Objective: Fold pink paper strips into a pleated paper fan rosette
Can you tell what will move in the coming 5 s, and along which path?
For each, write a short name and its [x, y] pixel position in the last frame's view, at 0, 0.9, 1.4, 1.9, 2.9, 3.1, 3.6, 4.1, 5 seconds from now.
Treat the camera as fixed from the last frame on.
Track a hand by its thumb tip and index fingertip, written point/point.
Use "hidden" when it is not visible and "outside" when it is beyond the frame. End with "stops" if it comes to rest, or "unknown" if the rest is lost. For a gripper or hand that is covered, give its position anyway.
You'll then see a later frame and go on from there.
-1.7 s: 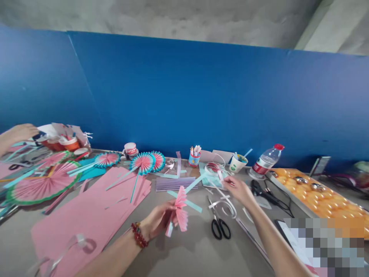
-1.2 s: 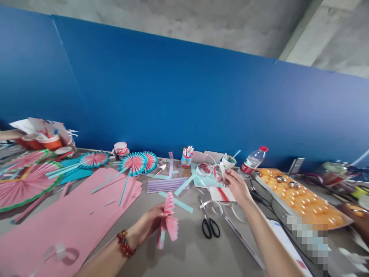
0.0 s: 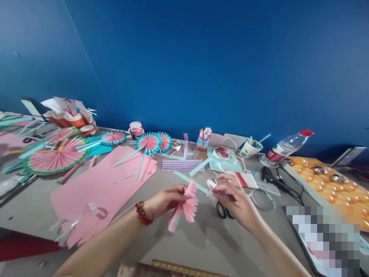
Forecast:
pink pleated paper fan: [186, 203] [187, 204] [184, 209] [182, 216] [192, 210] [191, 208] [183, 215] stops
white tape roll with red-printed core: [216, 191] [215, 215] [189, 233] [209, 217] [217, 220] [223, 216] [218, 226] [218, 224] [219, 227]
left hand: [187, 201]/[190, 198] [191, 197]/[191, 204] [193, 197]/[195, 207] [190, 223]/[196, 217] [191, 211]/[188, 211] [188, 210]/[187, 204] [189, 216]/[188, 215] [193, 217]/[190, 212] [187, 216]/[191, 219]
right hand: [216, 194]/[214, 195] [216, 204]/[209, 203] [197, 236]/[185, 233] [205, 205]/[202, 209] [212, 208]/[211, 212] [217, 211]/[218, 215] [202, 213]/[199, 215] [200, 213]/[199, 214] [204, 213]/[196, 211]

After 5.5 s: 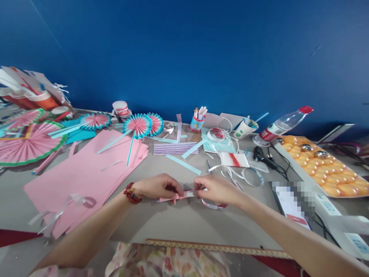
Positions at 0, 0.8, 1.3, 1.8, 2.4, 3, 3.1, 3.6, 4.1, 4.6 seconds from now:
pink pleated paper fan: [176, 198] [178, 196] [177, 196] [169, 205] [182, 201] stops
white tape roll with red-printed core: [211, 199] [211, 201] [210, 201] [206, 197] [209, 187] [210, 181] [209, 180] [208, 177] [210, 176] [215, 174]
left hand: [181, 198]/[184, 199] [179, 197]/[183, 198] [176, 199]/[182, 198] [182, 203]/[189, 192] [192, 183]/[193, 186] [189, 179]/[194, 183] [189, 179]/[194, 182] [193, 176]/[189, 187] [195, 178]/[193, 186] [194, 176]/[190, 188]
right hand: [197, 192]/[198, 193] [195, 190]/[191, 181] [195, 192]/[188, 185] [195, 191]/[196, 191] [205, 184]/[204, 182] [203, 179]/[201, 180] [203, 179]/[202, 180] [204, 179]/[202, 182] [206, 179]/[203, 182] [205, 179]/[200, 183]

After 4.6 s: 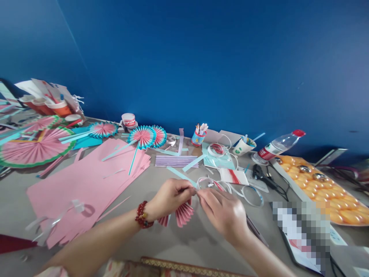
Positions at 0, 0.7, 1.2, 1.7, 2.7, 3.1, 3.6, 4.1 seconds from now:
pink pleated paper fan: [181, 212] [174, 198] [183, 199] [177, 194] [189, 197] [189, 203] [195, 203] [195, 206]
white tape roll with red-printed core: [214, 189] [231, 182] [207, 191] [195, 192] [206, 191] [207, 192] [214, 192] [216, 195]
left hand: [194, 190]/[190, 202] [188, 177]/[188, 186] [188, 183]/[189, 183] [175, 168]/[176, 169] [202, 217]/[200, 182] [199, 233]/[200, 190] [189, 198]/[193, 197] [189, 194]/[194, 197]
right hand: [205, 193]/[199, 197] [229, 189]/[228, 185] [202, 197]/[203, 180] [189, 205]/[192, 180] [201, 194]/[197, 180] [202, 194]/[200, 182] [208, 193]/[209, 182] [210, 198]/[211, 185]

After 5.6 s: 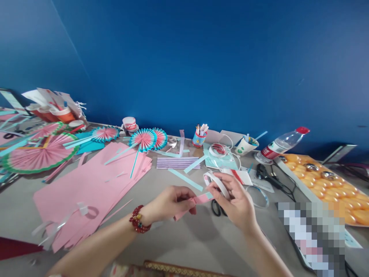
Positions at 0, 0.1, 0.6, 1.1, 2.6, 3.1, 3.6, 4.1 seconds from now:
pink pleated paper fan: [193, 203] [193, 203] [190, 194] [184, 204] [179, 218] stops
white tape roll with red-printed core: [217, 187] [216, 186] [233, 210] [207, 214] [205, 215] [205, 224] [208, 210] [214, 207]
left hand: [199, 202]/[197, 209] [198, 201]/[197, 209] [191, 190]/[190, 198] [194, 196]/[188, 207] [187, 203]/[187, 212] [187, 204]/[186, 210] [190, 204]/[185, 212] [190, 206]/[187, 214]
right hand: [211, 188]/[213, 176] [211, 188]/[212, 176] [224, 209]/[221, 210] [199, 205]/[198, 209] [201, 209]/[193, 204] [198, 211]/[193, 206] [202, 207]/[200, 205] [208, 204]/[209, 204]

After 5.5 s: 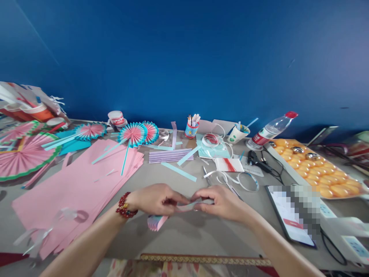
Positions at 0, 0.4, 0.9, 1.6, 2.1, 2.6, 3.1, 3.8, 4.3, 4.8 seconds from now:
pink pleated paper fan: [161, 218] [173, 219] [172, 215] [172, 215] [160, 208] [161, 208] [167, 200] [177, 194] [182, 183] [181, 183]
white tape roll with red-printed core: [205, 204] [202, 201] [202, 196] [200, 190] [217, 183] [216, 182] [226, 180] [227, 184] stops
left hand: [171, 210]/[191, 207] [188, 204]/[190, 205] [190, 195]/[189, 199] [185, 190]/[186, 196] [180, 176]/[178, 184] [181, 178]/[179, 183] [178, 173]/[178, 183] [178, 171]/[178, 172] [184, 179]/[185, 182] [181, 177]/[181, 179]
right hand: [197, 205]/[193, 203] [197, 200]/[193, 200] [198, 195]/[194, 194] [195, 193]/[192, 196] [212, 190]/[211, 187] [217, 194]/[210, 187] [227, 185]/[231, 170] [183, 197]/[182, 182] [196, 181]/[197, 182] [195, 186]/[194, 187]

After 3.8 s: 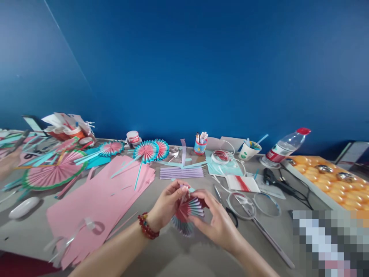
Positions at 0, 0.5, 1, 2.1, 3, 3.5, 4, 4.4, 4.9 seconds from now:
pink pleated paper fan: [187, 210] [192, 199] [191, 200] [195, 206] stops
left hand: [187, 187]/[187, 188] [193, 195]/[195, 198] [190, 194]/[191, 196] [190, 206]/[195, 205] stops
right hand: [193, 215]/[191, 199] [206, 199]/[206, 199] [205, 203]/[204, 204] [199, 205]/[196, 203] [200, 203]/[197, 207] [199, 203]/[197, 206] [199, 203]/[198, 205] [199, 203]/[197, 205] [198, 202]/[195, 203]

